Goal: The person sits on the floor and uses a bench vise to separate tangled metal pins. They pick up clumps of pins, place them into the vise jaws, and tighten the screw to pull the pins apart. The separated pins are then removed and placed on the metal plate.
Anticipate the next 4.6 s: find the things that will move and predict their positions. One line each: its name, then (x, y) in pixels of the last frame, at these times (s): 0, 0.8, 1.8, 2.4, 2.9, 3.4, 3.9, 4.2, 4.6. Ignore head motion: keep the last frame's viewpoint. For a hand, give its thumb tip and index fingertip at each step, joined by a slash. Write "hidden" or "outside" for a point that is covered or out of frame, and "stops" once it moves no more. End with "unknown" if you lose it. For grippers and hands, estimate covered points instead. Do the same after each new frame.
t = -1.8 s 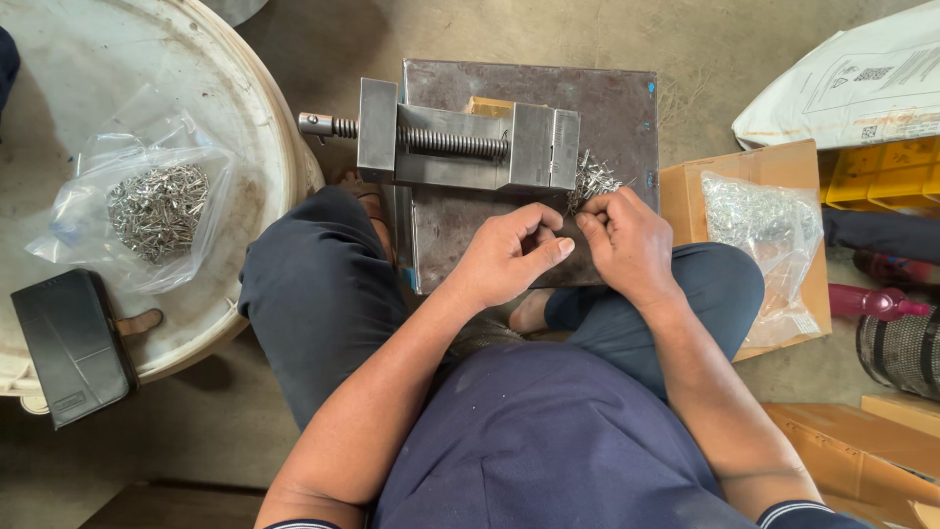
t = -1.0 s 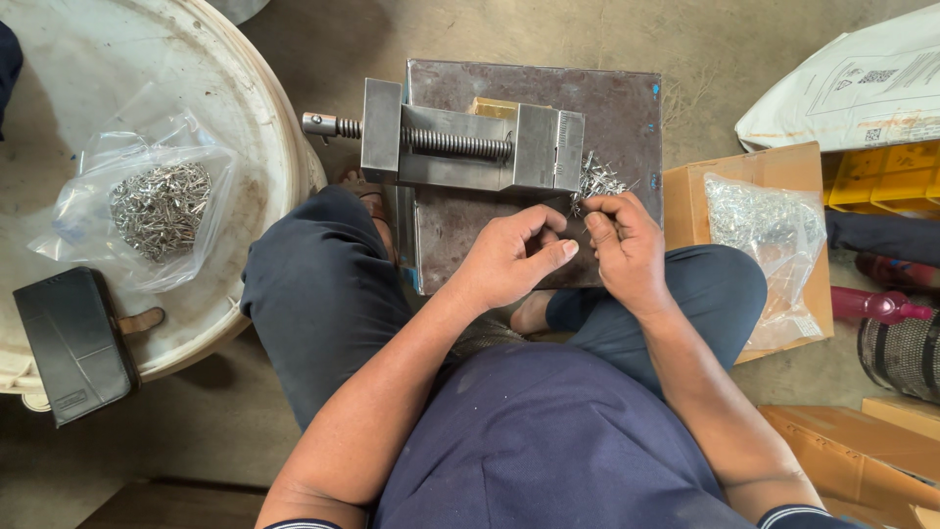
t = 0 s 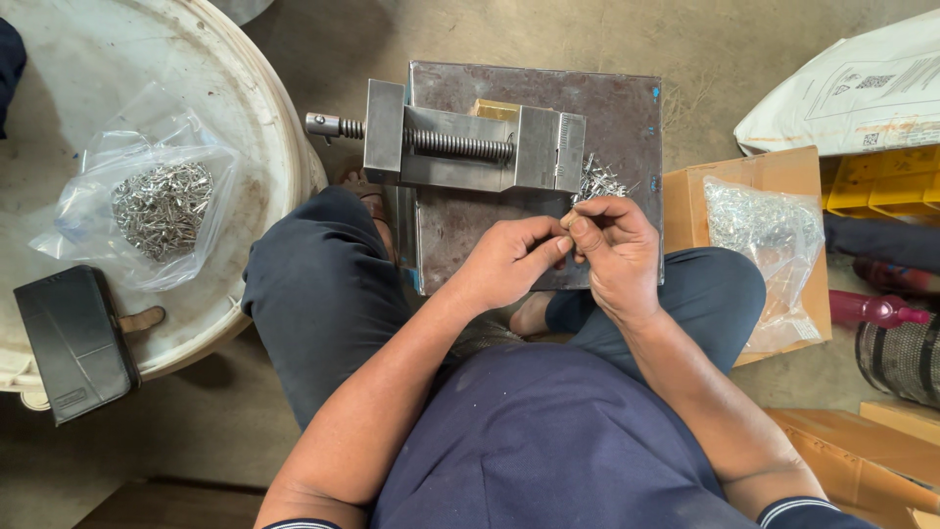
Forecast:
small silver metal pin: (567, 226) (561, 228) (563, 230) (576, 203) (561, 157) hidden hidden hidden hidden
left hand: (568, 242)/(571, 251) (566, 242)/(567, 244) (567, 246)/(556, 245) (568, 239)/(551, 238) (568, 248)/(554, 241) (567, 246)/(553, 239) (566, 241)/(557, 235) (572, 237)/(558, 232) (574, 237)/(561, 229)
right hand: (578, 223)/(583, 208) (569, 227)/(580, 211) (577, 230)/(574, 227) (589, 207)/(592, 201) (571, 156)/(577, 151) (595, 169)/(590, 159) (612, 221)/(615, 208) (608, 220)/(616, 205) (616, 227)/(622, 210)

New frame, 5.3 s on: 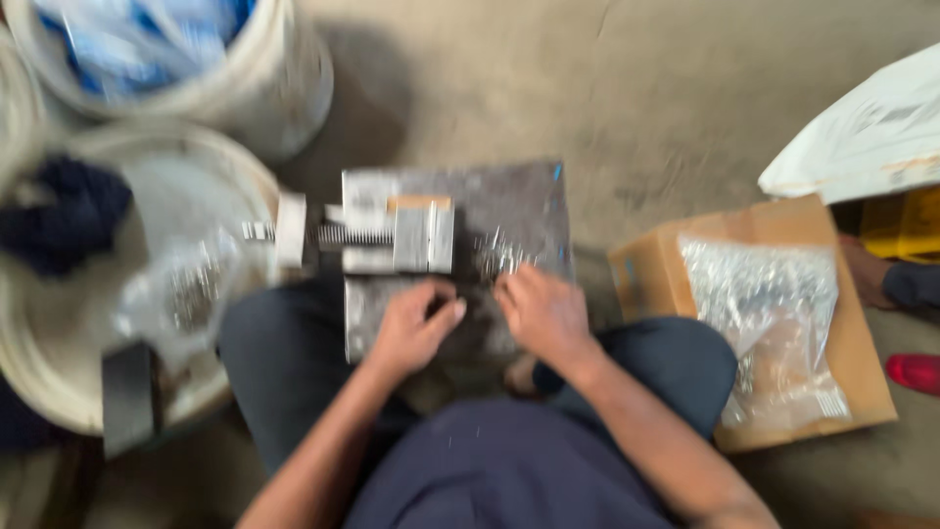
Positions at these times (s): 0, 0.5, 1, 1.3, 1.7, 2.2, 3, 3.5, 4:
small silver metal pin: hidden (466, 289) (480, 283) (479, 279) (456, 285) (458, 296) (448, 251) (416, 232) hidden
left hand: (460, 305)/(452, 295) (464, 305)/(455, 287) (455, 279)/(458, 273) (452, 304)/(450, 267) (443, 292)/(449, 290) (449, 302)/(452, 303) (435, 290)/(444, 296) stops
right hand: (497, 293)/(504, 289) (471, 293)/(479, 288) (482, 282)/(487, 280) (487, 271)/(490, 279) (476, 277)/(477, 283) (467, 295)/(476, 291) (451, 251)/(463, 246) (420, 228)/(426, 224) (440, 277)/(441, 265)

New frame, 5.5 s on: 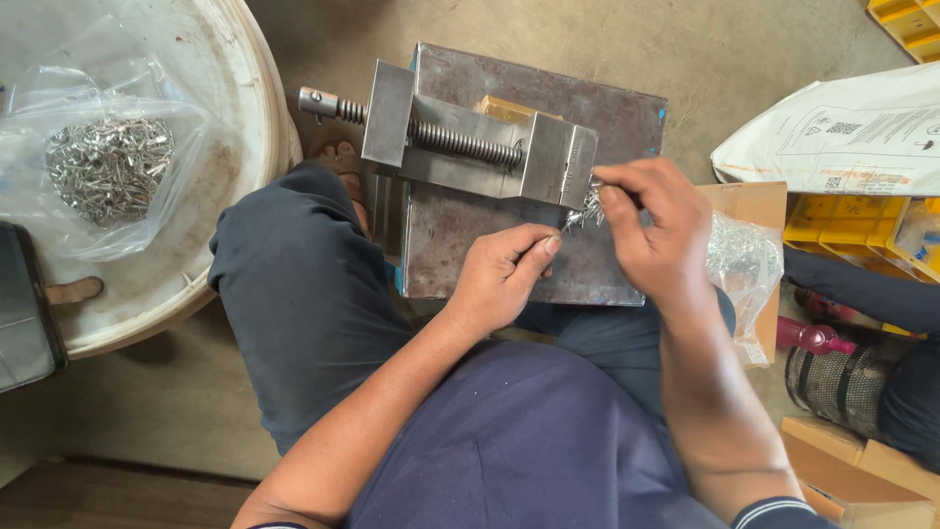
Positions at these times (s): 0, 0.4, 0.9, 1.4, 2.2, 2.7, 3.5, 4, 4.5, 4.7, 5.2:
small silver metal pin: (562, 229) (559, 239) (586, 184) (574, 172) hidden hidden hidden hidden hidden hidden hidden
left hand: (556, 242)/(560, 241) (556, 247)/(560, 242) (558, 240)/(557, 242) (558, 242)/(555, 244) (551, 240)/(549, 242) (562, 248)/(555, 247) (485, 221)/(504, 217) (492, 218)/(505, 213) (499, 218)/(509, 212) (499, 219)/(509, 215) (546, 245)/(553, 240)
right hand: (607, 186)/(602, 169) (562, 248)/(566, 233) (603, 185)/(608, 179) (585, 171)/(592, 164) (610, 224)/(611, 216) (567, 250)/(573, 240) (526, 280)/(534, 237) (589, 261)/(592, 253) (543, 263)/(545, 258) (534, 268)/(545, 257) (572, 243)/(570, 246)

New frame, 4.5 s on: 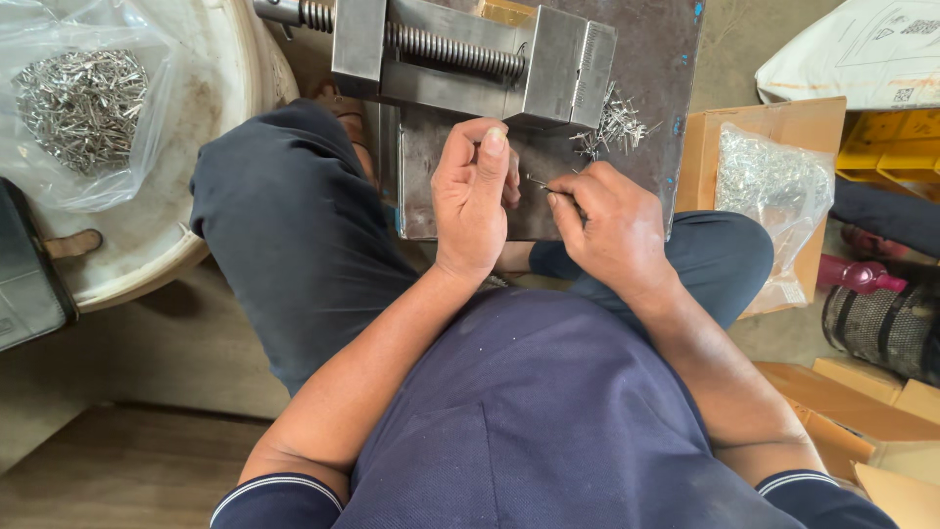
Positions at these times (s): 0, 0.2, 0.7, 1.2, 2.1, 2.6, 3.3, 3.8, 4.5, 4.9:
small silver metal pin: (538, 184) (536, 186) (564, 171) (564, 177) hidden hidden hidden hidden hidden hidden
small silver metal pin: hidden hidden hidden hidden hidden hidden hidden (572, 169) (576, 120) (570, 116)
left hand: (495, 141)/(508, 136) (495, 143)/(508, 140) (550, 171)/(560, 167) (551, 177)/(557, 195) (493, 140)/(509, 137) (491, 138)/(510, 131) (504, 143)/(514, 140) (573, 190)/(576, 196) (547, 172)/(551, 184) (550, 172)/(551, 184)
right hand: (550, 194)/(552, 188) (541, 200)/(553, 188) (583, 169)/(580, 174) (565, 187)/(566, 173) (598, 124)/(602, 112) (533, 163)/(538, 147) (534, 167)/(540, 161) (586, 167)/(584, 161) (592, 121)/(603, 112) (580, 121)/(586, 113)

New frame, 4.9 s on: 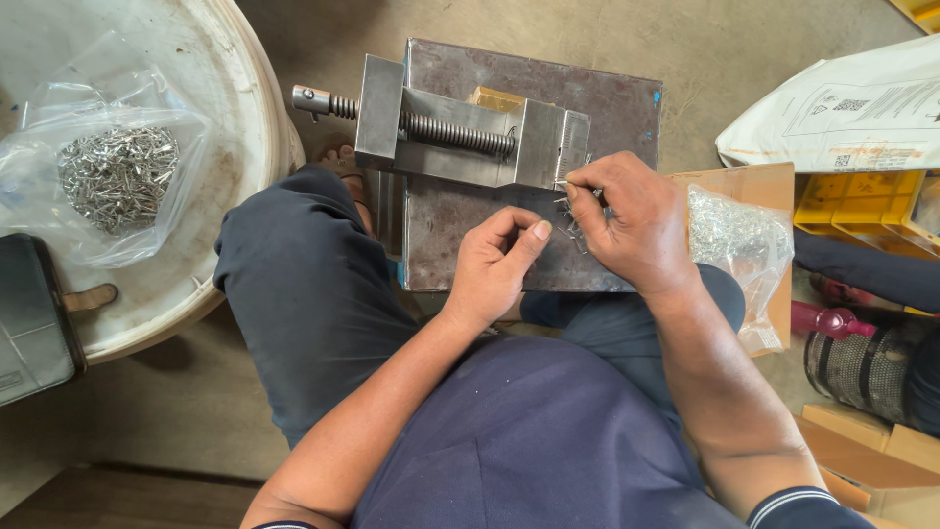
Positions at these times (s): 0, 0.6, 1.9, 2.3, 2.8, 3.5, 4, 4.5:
small silver metal pin: hidden hidden (563, 242) (561, 181) (559, 180) hidden hidden hidden
left hand: (544, 228)/(545, 237) (541, 232)/(541, 237) (556, 243)/(559, 257) (543, 229)/(542, 230) (545, 229)/(544, 232) (537, 229)/(537, 230) (540, 231)/(540, 232) (543, 233)/(542, 230)
right hand: (569, 187)/(575, 180) (602, 253)/(601, 244) (568, 249)/(568, 243) (575, 180)/(581, 176) (571, 181)/(578, 176) (585, 235)/(587, 223) (582, 232)/(583, 228) (574, 242)/(580, 242)

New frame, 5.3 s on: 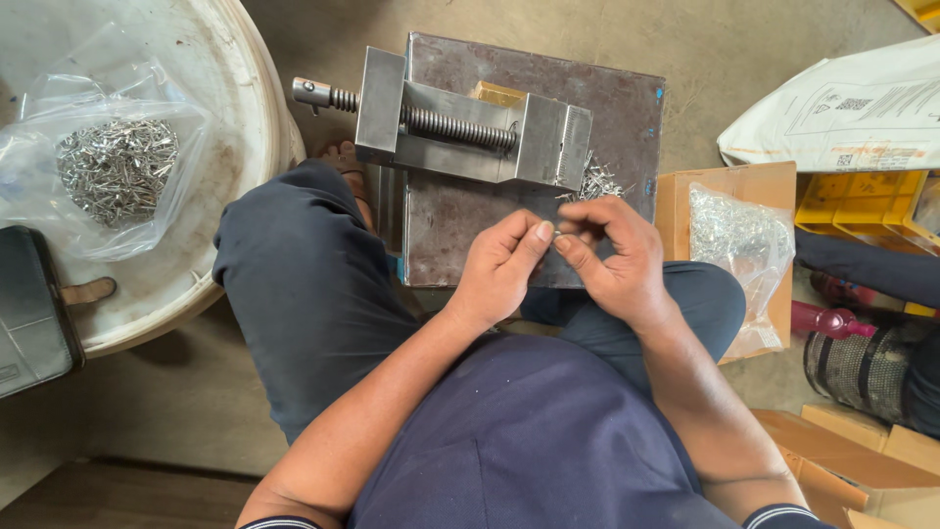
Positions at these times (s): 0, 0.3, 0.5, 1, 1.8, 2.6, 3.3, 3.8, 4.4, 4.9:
small silver metal pin: (555, 234) (548, 222) (549, 222) (554, 234) (561, 182) (564, 176) hidden hidden hidden hidden
left hand: (546, 228)/(547, 249) (535, 220)/(538, 244) (536, 219)/(539, 243) (542, 229)/(548, 249) (555, 236)/(552, 214) (558, 237)/(554, 215) (556, 235)/(552, 213) (553, 238)/(552, 219) (551, 239)/(548, 218) (558, 245)/(566, 258)
right hand: (560, 240)/(571, 214) (558, 216)/(570, 181) (565, 211)/(578, 178) (558, 239)/(565, 225) (572, 183)/(580, 180) (573, 175)/(583, 175) (563, 180)/(567, 171) (618, 203)/(624, 193) (576, 242)/(584, 241) (586, 241)/(580, 244)

